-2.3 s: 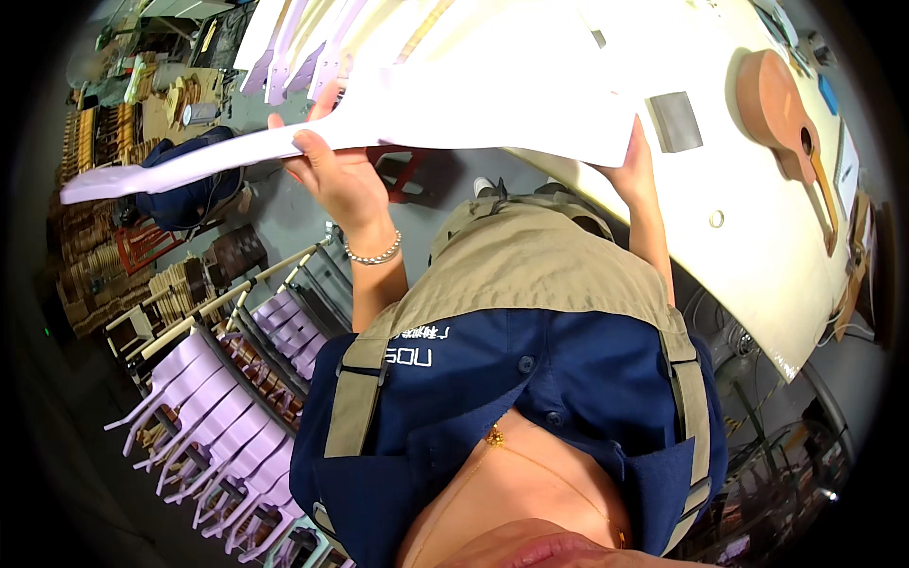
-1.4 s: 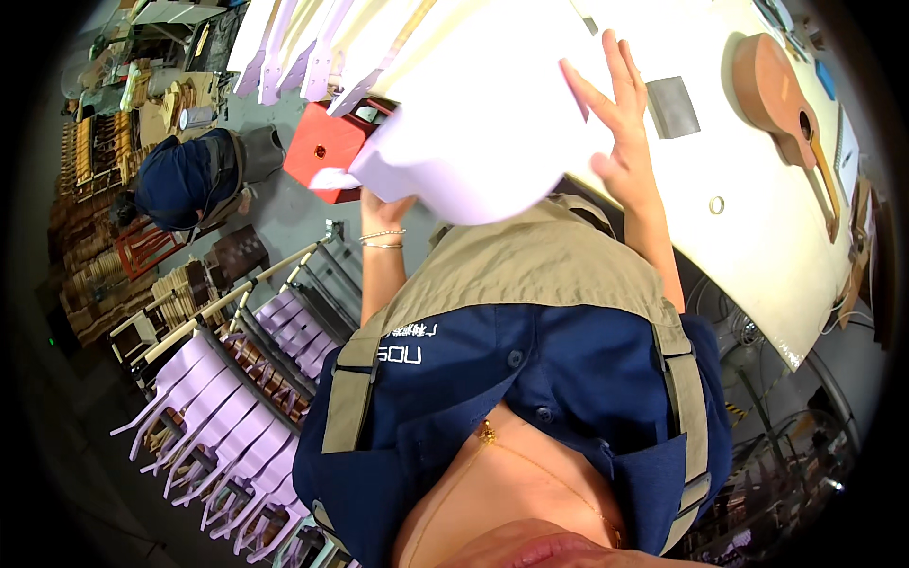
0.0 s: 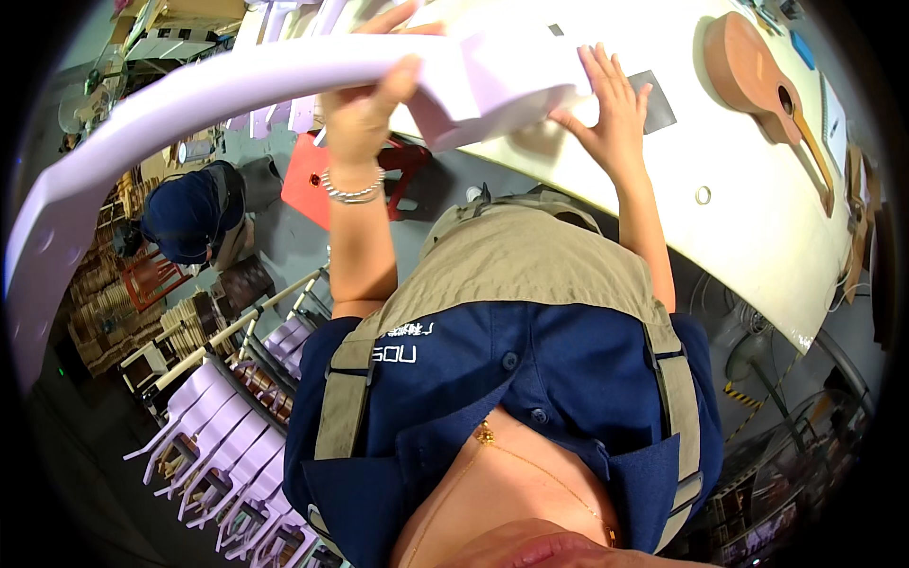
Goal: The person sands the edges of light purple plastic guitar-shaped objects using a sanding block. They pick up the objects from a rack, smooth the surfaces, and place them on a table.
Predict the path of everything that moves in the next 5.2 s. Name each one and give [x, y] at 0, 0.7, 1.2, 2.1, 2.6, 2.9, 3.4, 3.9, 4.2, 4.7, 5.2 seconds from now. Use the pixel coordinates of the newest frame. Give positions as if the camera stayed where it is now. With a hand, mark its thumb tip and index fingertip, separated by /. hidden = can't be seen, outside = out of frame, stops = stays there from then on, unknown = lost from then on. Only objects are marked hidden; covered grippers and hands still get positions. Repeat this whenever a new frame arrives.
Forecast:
light purple ukulele: [454, 82] [391, 113] [409, 125] [473, 101] [464, 94] [434, 105] [326, 159] [300, 166] [380, 115] [466, 98] [502, 96]
left hand: [405, 59]/[393, 9] [288, 135]/[303, 119] [312, 128]/[323, 100] [314, 131]/[340, 80] [287, 141]/[315, 83] [276, 152]/[291, 87] [297, 116]/[281, 93] [278, 123]/[250, 87] [158, 200]/[150, 82] [57, 174]/[78, 98] [82, 74]/[96, 43]
right hand: [550, 114]/[593, 52] [614, 108]/[567, 86] [595, 134]/[589, 109] [627, 107]/[597, 92] [625, 107]/[592, 93] [615, 108]/[572, 106] [573, 112]/[522, 139] [566, 106]/[515, 131] [570, 107]/[527, 112] [612, 131]/[577, 117] [640, 165]/[614, 141]

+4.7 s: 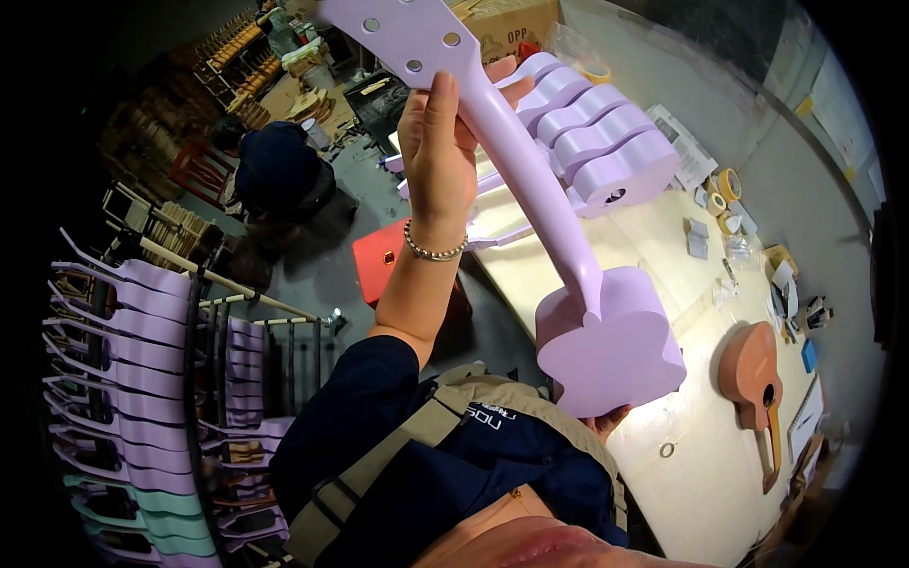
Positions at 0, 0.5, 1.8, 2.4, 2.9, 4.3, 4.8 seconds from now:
light purple ukulele: [594, 305] [612, 317] [624, 287] [613, 273] [619, 277] [652, 309] [648, 306]
purple-painted masking tape strip: hidden hidden hidden [669, 161] [680, 162] [340, 104] [291, 259]
left hand: [438, 74]/[475, 59] [523, 75]/[527, 63] [669, 135]/[667, 104] [673, 158]/[682, 131] [680, 158]/[689, 141] [208, 189]/[218, 187] [345, 277]/[342, 276]
right hand: [635, 376]/[616, 356] [639, 407]/[630, 384] [605, 216]/[644, 193] [607, 218]/[641, 204] [653, 235]/[649, 197] [704, 282]/[675, 231] [706, 280]/[693, 250]

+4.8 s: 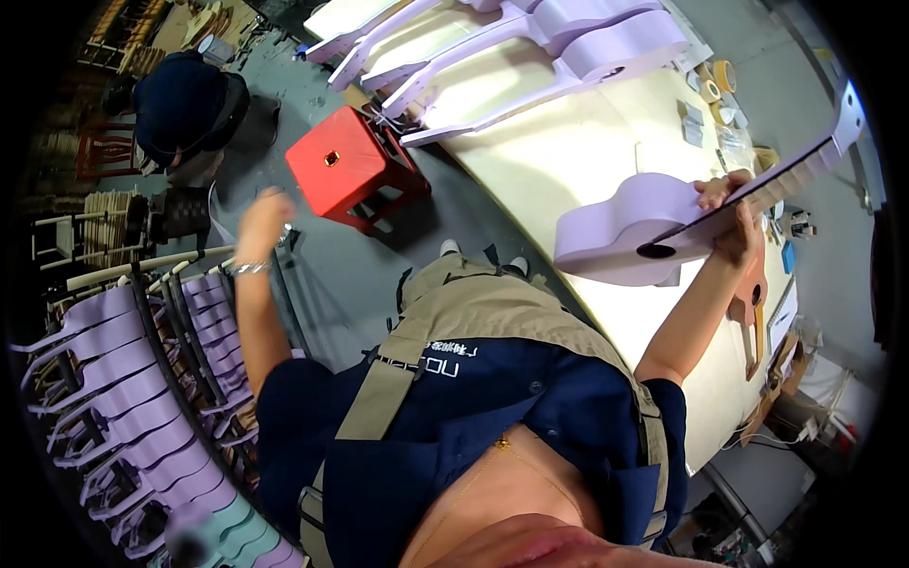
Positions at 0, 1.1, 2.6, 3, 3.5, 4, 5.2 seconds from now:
light purple ukulele: [675, 220] [664, 303] [617, 292] stops
scraper blade with white taped handle: [641, 158] hidden [683, 249] [675, 241] [678, 259] [679, 263] hidden
left hand: [287, 210]/[284, 209] [561, 172]/[566, 147] [630, 251]/[615, 239] [618, 226]/[620, 238] [619, 226]/[620, 238] [621, 227]/[621, 238] [622, 236]/[621, 239]
right hand: [743, 210]/[726, 167] [684, 262]/[679, 248] [654, 256]/[656, 250] [646, 252]/[649, 247] [653, 268]/[652, 260] [654, 279]/[656, 272] [653, 269]/[672, 242]

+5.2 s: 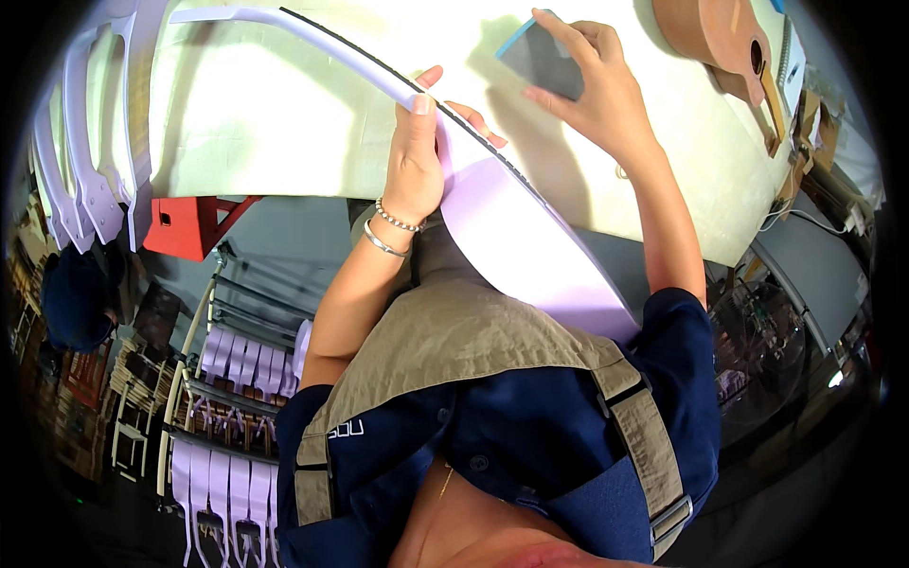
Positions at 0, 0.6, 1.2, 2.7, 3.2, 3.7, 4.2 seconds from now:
light purple ukulele: [476, 177] [477, 179] [479, 176] [493, 171] [509, 176] outside [436, 30]
gray and blue sanding block: [541, 61] [535, 138] [419, 73] [457, 113] outside [794, 188] [618, 231]
left hand: [417, 94]/[445, 73] [393, 91]/[446, 72] [403, 92]/[473, 82] [412, 98]/[457, 75] [507, 83]/[482, 42] [647, 71]/[669, 72] [495, 76]/[516, 70]
right hand: [536, 90]/[548, 25] [528, 148]/[522, 92] [440, 69]/[449, 24] [474, 92]/[482, 50] outside [823, 178]/[795, 117] [594, 179]/[602, 146]

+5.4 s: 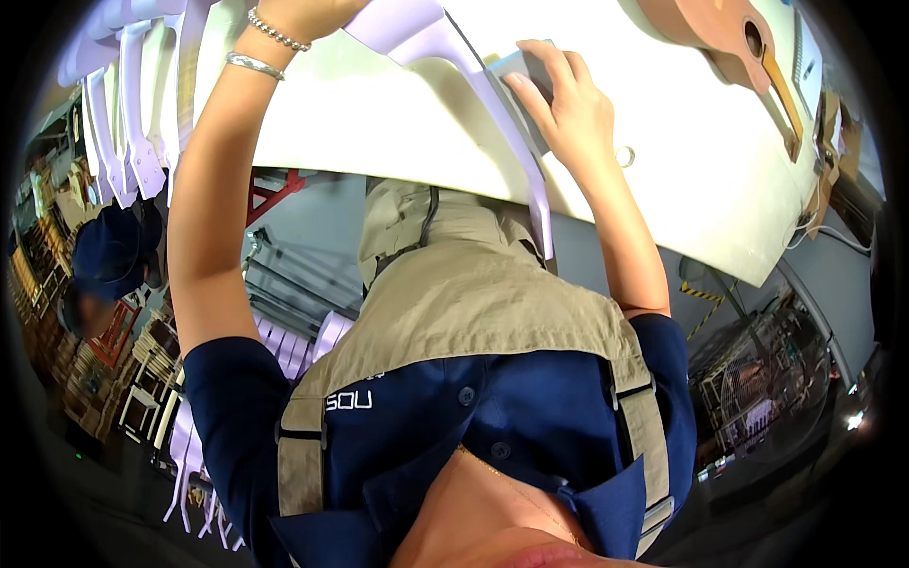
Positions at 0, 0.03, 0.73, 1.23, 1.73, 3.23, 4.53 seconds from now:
light purple ukulele: [433, 40] [432, 37] [417, 24] [417, 19] [412, 21] [406, 12] [409, 27]
gray and blue sanding block: [523, 97] [516, 83] [579, 25] [590, 15] [590, 15] [600, 47] [494, 52]
scraper blade with white taped handle: outside outside outside outside [508, 6] outside outside
right hand: [502, 69]/[521, 39] [500, 64]/[519, 34] [574, 4]/outside outside [486, 23]/[474, 12] [606, 72]/[603, 13] [489, 30]/outside

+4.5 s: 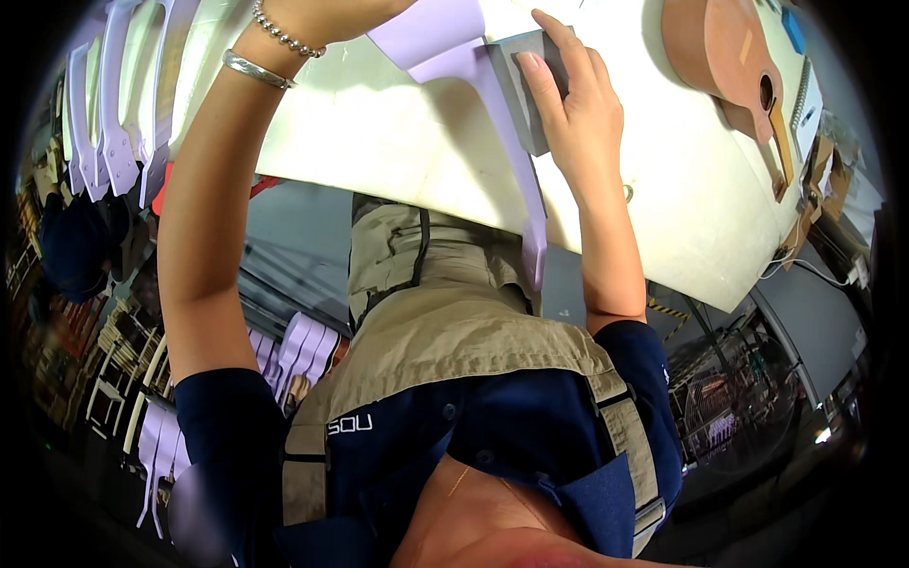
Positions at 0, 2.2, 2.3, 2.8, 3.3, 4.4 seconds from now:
light purple ukulele: [447, 50] [459, 63] [455, 63] [455, 77] [433, 90] [302, 342]
gray and blue sanding block: [528, 89] [562, 207] [553, 181] [599, 179] [638, 179] hidden
left hand: outside outside outside outside [480, 158]/[522, 151] [303, 331]/[296, 331]
right hand: [522, 60]/[545, 24] [560, 168]/[561, 144] [551, 142]/[552, 120] [618, 119]/[635, 110] [486, 234]/[489, 177] [295, 259]/[305, 265]

